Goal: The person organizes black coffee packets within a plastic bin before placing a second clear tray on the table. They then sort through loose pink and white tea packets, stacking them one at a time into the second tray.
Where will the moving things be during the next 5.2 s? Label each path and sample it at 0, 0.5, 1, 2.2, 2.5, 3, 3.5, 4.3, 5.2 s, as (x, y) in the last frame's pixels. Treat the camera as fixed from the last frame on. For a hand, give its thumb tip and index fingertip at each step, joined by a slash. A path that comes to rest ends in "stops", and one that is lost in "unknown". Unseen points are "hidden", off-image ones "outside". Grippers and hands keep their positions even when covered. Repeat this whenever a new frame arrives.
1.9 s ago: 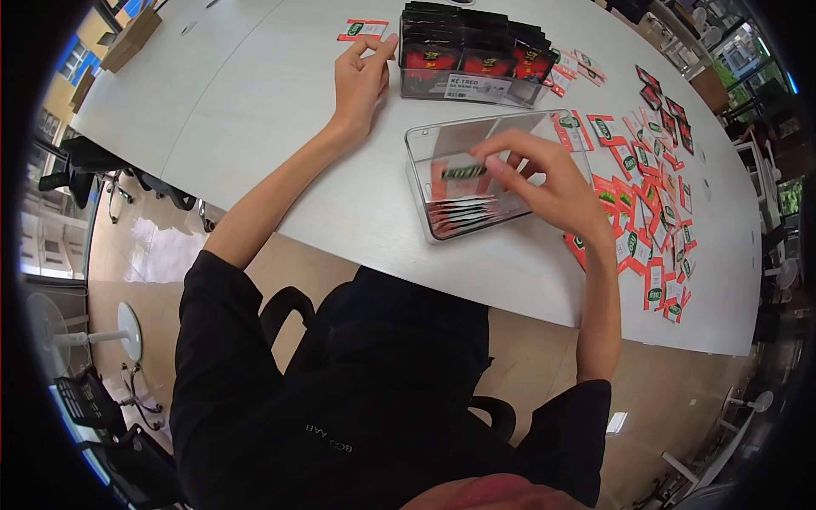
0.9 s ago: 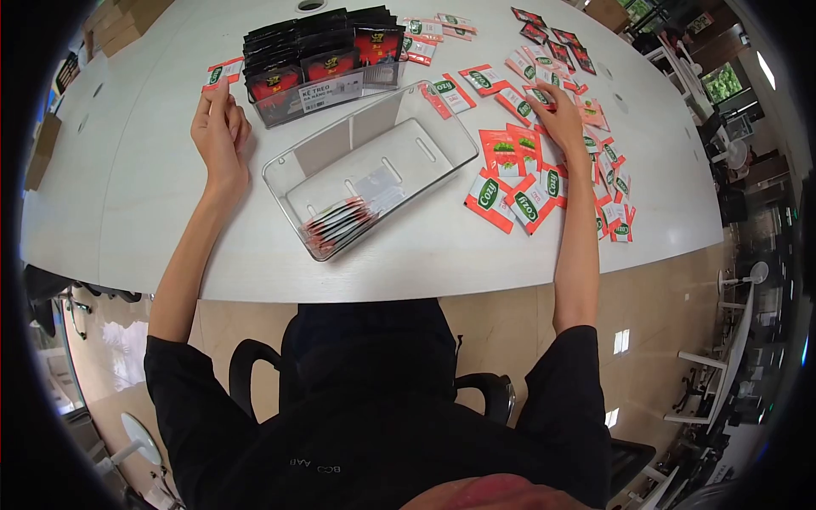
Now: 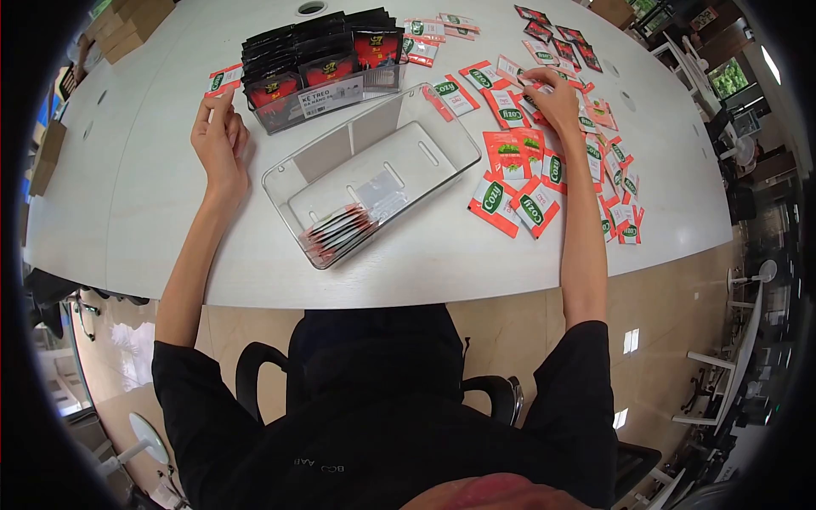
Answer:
pink and white Cozy tea packet: (511, 70) (497, 72) (506, 63) (548, 63) (518, 57) (495, 78) (510, 66) (506, 79) (508, 79)
right hand: (527, 89)/(528, 74) (501, 88)/(509, 64) (516, 76)/(518, 58) (539, 67)/(558, 56) (519, 58)/(528, 47) (506, 88)/(494, 54) (514, 80)/(525, 44) (506, 88)/(509, 54) (541, 91)/(506, 53)

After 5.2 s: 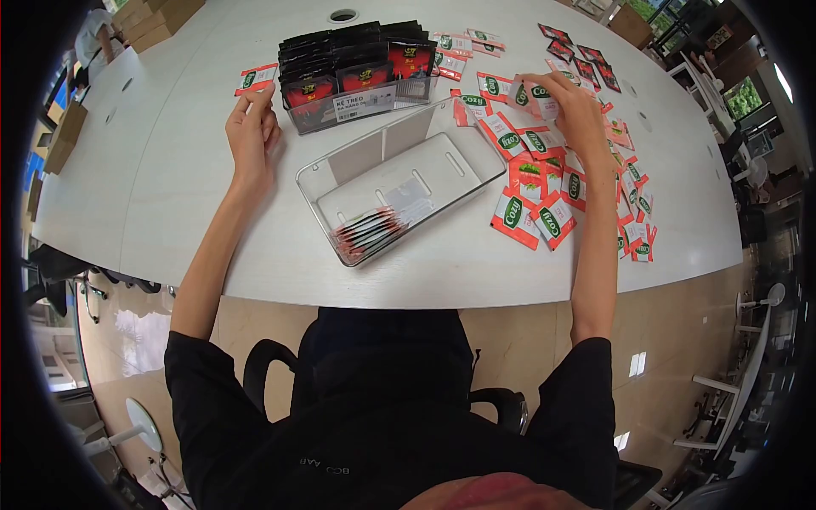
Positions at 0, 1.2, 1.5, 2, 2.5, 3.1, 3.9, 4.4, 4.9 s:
clear plastic tray: (400, 181) (400, 181) (400, 181) (400, 181) (385, 136) (378, 125) (383, 114) stops
pink and white Cozy tea packet: (533, 97) (395, 174) (354, 212) (339, 200) (339, 200) (338, 124) (337, 106) stops
right hand: (563, 109)/(532, 71) (399, 180)/(395, 159) (389, 203)/(368, 188) (406, 254)/(366, 182) (398, 175)/(405, 149) (406, 157)/(400, 132) (552, 101)/(554, 96) (599, 110)/(612, 100) (598, 125)/(608, 127)

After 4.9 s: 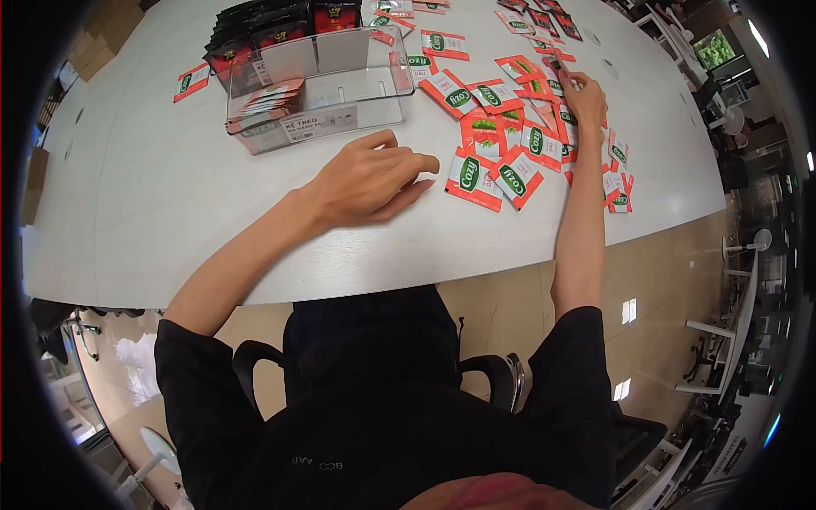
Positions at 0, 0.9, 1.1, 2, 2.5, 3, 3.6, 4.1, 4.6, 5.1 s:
pink and white Cozy tea packet: (561, 74) (342, 78) (382, 94) (402, 131) (403, 118) (413, 120) (416, 146) (410, 145) (412, 146) hidden
pink and white Cozy tea packet: hidden hidden hidden (542, 81) (532, 78) (537, 28) (391, 78) (404, 124) (409, 126) (406, 116)
pink and white Cozy tea packet: hidden hidden hidden hidden hidden hidden hidden (533, 99) (539, 58) (439, 70)
left hand: (425, 184)/(428, 175) (356, 105)/(382, 114) (385, 118)/(395, 125) (421, 155)/(413, 140) (410, 143)/(412, 131) (397, 120)/(390, 126) (420, 147)/(412, 134) (406, 130)/(401, 111) (407, 130)/(407, 111) (393, 122)/(390, 123)
right hand: (560, 74)/(570, 76) (402, 92)/(384, 73) (508, 43)/(511, 22) (532, 86)/(538, 60) (512, 71)/(534, 57) (538, 18)/(527, 9) (408, 104)/(390, 50) (515, 109)/(519, 73) (537, 64)/(539, 36) (485, 63)/(479, 63)

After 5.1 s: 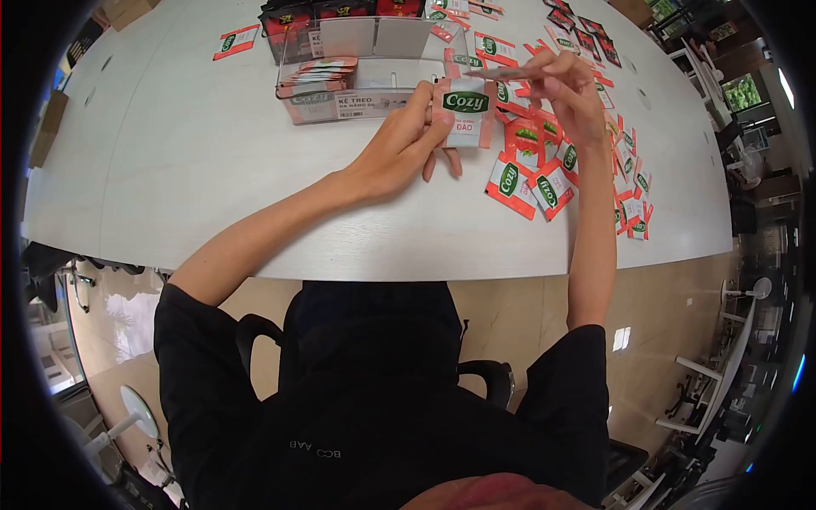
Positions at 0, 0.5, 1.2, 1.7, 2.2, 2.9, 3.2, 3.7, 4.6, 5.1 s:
pink and white Cozy tea packet: (464, 112) (457, 99) (445, 88) (432, 84) hidden hidden hidden hidden hidden hidden
pink and white Cozy tea packet: (501, 74) (494, 96) (473, 121) (465, 110) (478, 141) (473, 131) (468, 123) (462, 129) hidden hidden
pink and white Cozy tea packet: hidden hidden hidden hidden hidden (616, 124) (599, 55) (495, 93) (467, 107) (466, 106)
left hand: (452, 116)/(446, 116) (452, 109)/(437, 108) (449, 110)/(434, 101) (442, 98)/(431, 98) (461, 126)/(451, 117) (455, 111)/(447, 116) (450, 106)/(442, 123) (446, 102)/(441, 118) (464, 127)/(444, 97) (458, 123)/(438, 88)
right hand: (546, 77)/(540, 75) (493, 88)/(489, 58) (493, 100)/(480, 79) (502, 92)/(486, 66) (570, 67)/(574, 61) (611, 113)/(618, 114) (611, 59)/(613, 59) (536, 96)/(520, 87) (477, 104)/(480, 58) (494, 95)/(487, 72)

